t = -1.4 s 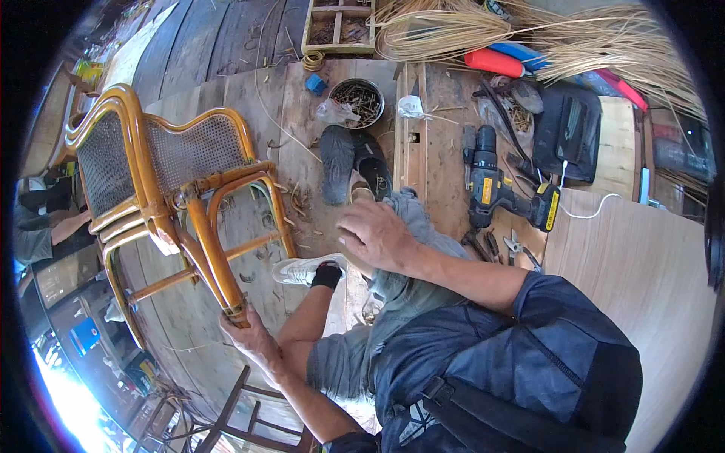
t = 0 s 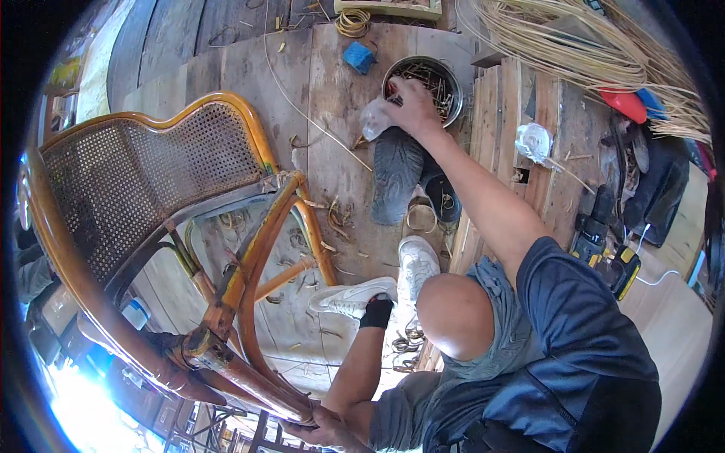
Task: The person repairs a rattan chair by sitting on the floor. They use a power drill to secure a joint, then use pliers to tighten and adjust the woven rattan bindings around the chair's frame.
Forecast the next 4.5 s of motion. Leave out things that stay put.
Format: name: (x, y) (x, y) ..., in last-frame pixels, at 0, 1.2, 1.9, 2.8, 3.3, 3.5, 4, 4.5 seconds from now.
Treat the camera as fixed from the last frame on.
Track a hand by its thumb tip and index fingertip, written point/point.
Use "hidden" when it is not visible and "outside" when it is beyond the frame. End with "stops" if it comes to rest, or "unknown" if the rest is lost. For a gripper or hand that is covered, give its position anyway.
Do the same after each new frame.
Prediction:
rattan chair: (181, 238) (180, 251) (185, 252) (178, 330) (189, 384) stops
long dark screw: hidden hidden (429, 83) (446, 151) (386, 387) (387, 371) (406, 372) (360, 409)
small clear plastic bag: (377, 117) (405, 129) stops
left hand: (304, 405)/(277, 413) (308, 405)/(280, 415) (309, 402)/(278, 413) (319, 389)/(280, 392) (399, 388)/(382, 381) (402, 374)/(386, 368) (389, 380)/(403, 373) (409, 364)/(386, 356)
right hand: (392, 95)/(391, 85) (409, 98)/(420, 92) (430, 81)/(431, 80) (446, 161)/(438, 138) (381, 393)/(373, 391) (387, 374)/(381, 370) (419, 362)/(408, 365) (569, 255)/(564, 235)

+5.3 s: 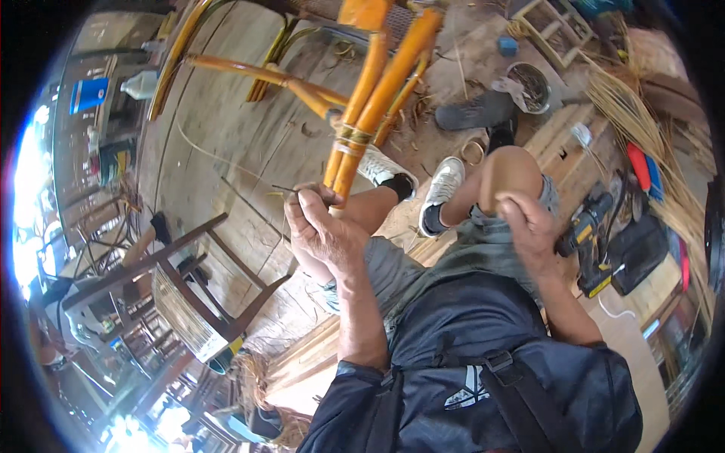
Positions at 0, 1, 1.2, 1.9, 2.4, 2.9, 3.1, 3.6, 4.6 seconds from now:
rattan chair: (340, 62) (398, 40) (392, 38) (366, 33) (347, 45) (352, 71) (347, 79) (364, 31) (338, 48)
claw hammer: hidden hidden hidden hidden hidden hidden hidden (543, 263) (546, 206)
long dark screw: (285, 189) (359, 150) (352, 151) (307, 149) (295, 163) (390, 156) (384, 156) (344, 154) (376, 139)
left hand: (302, 193)/(319, 194) (363, 163)/(359, 152) (358, 160)/(353, 149) (316, 154)/(331, 149) (312, 170)/(324, 161) (380, 151)/(390, 151) (373, 147)/(383, 151) (341, 139)/(347, 136) (368, 128)/(379, 136)
right hand: (504, 207)/(501, 200) (410, 153)/(402, 142) (412, 154)/(406, 142) (393, 120)/(391, 110) (547, 210)/(542, 205) (569, 247)/(566, 246) (562, 244)/(561, 240) (570, 259)/(569, 256) (511, 244)/(509, 222)

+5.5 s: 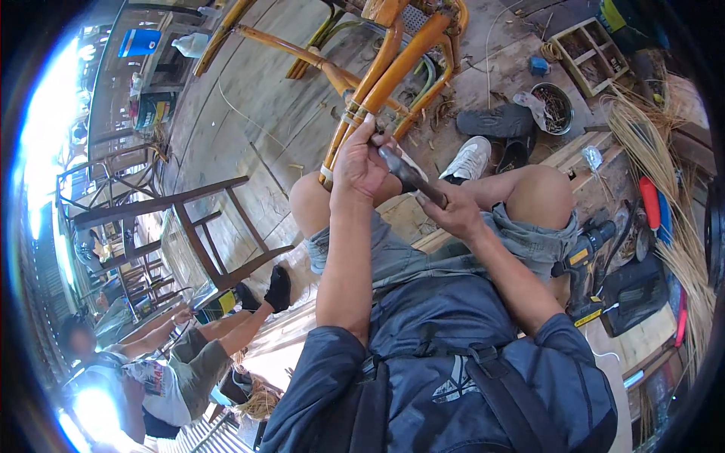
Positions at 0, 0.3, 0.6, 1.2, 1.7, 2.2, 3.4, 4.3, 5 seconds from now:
rattan chair: (362, 51) (365, 46) (364, 43) (398, 15) (361, 47) stops
black and yellow cordless drill: (583, 255) (583, 255) (583, 255) (583, 255) (582, 256) (603, 289) (461, 244) (445, 227) (433, 219)
claw hammer: (410, 178) (407, 164) (550, 162) (536, 266) (533, 306) hidden hidden hidden hidden
left hand: (368, 115)/(379, 124) (363, 114)/(373, 120) (365, 117)/(375, 124) (363, 121)/(374, 126) (477, 195)/(484, 206) (540, 242)/(560, 235) (428, 206)/(492, 204) (404, 191)/(474, 186) (407, 199)/(472, 191)
right hand: (418, 200)/(429, 196) (418, 191)/(427, 189) (511, 211)/(511, 214) (527, 291)/(536, 289) (573, 274)/(598, 258) (579, 301)/(592, 287) (484, 263)/(484, 250) (484, 270)/(485, 249) (476, 266)/(480, 235)

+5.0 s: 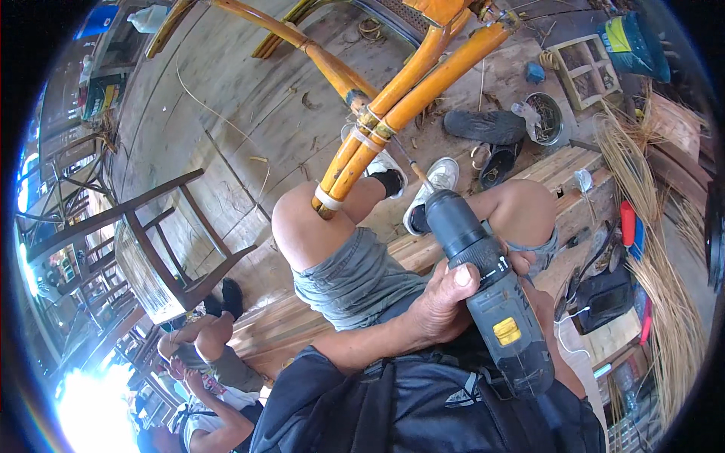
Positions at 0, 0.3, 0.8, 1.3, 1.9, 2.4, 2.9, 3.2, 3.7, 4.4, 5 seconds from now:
rattan chair: (397, 51) (397, 51) (397, 51) (397, 51) (397, 51) (397, 51) (397, 51) (397, 51) (389, 49) (456, 1) (384, 13)
black and yellow cordless drill: (493, 300) (489, 297) (486, 287) (476, 270) (472, 263) (470, 257) (476, 260) (523, 288) (549, 284) (562, 293) (547, 290)
left hand: (466, 276)/(507, 245) (463, 275)/(503, 242) (451, 255)/(496, 236) (435, 228)/(489, 221) (423, 230)/(486, 214) (422, 227)/(487, 214) (436, 232)/(481, 205) (507, 278)/(532, 249) (375, 133)/(334, 119) (365, 125)/(345, 107) (388, 141)/(351, 120)
right hand: (491, 305)/(494, 274) (490, 306)/(491, 280) (484, 301)/(490, 279) (475, 282)/(479, 254) (464, 257)/(471, 229) (452, 191)/(460, 167) (475, 272)/(481, 244) (499, 296)/(510, 272) (518, 316)/(528, 290) (550, 317)/(583, 297) (537, 304)/(562, 291)

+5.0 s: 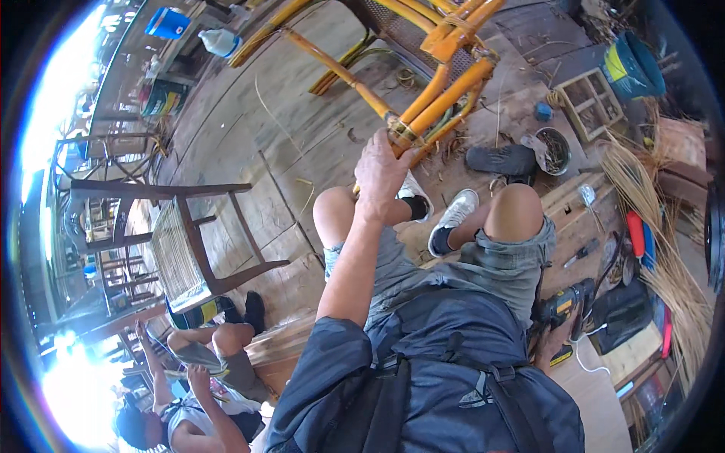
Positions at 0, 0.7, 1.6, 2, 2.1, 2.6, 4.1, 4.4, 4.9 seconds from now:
rattan chair: (408, 57) (406, 61) (405, 22) (413, 23) (413, 25) (412, 18) (407, 30) stops
left hand: (413, 152)/(387, 136) (422, 144)/(395, 122) (464, 56)/(426, 35) (459, 55)/(425, 38) (459, 55)/(425, 37) (454, 53)/(425, 36) outside/(409, 3) outside/(411, 0) outside

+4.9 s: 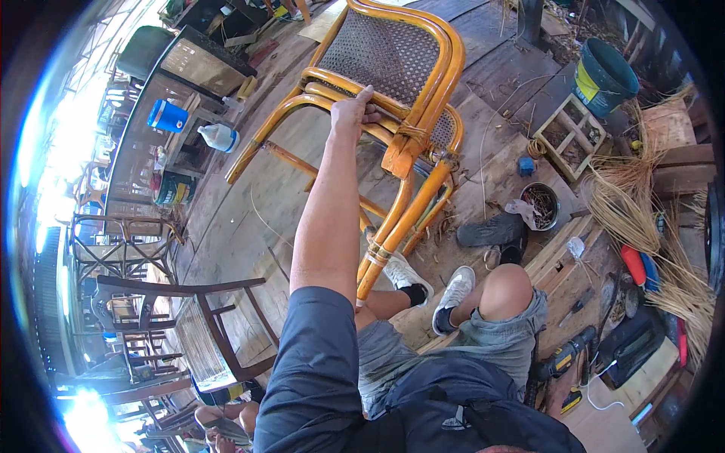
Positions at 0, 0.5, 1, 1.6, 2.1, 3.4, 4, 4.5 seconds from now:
rattan chair: (374, 127) (376, 126) (375, 127) (376, 127) (375, 128) (371, 128) (384, 141) (384, 141)
left hand: (372, 85)/(368, 98) (376, 90)/(372, 103) (380, 88)/(370, 100) (380, 86)/(370, 98) (376, 87)/(371, 99) (365, 92)/(366, 103) outside (455, 262)/(437, 231)

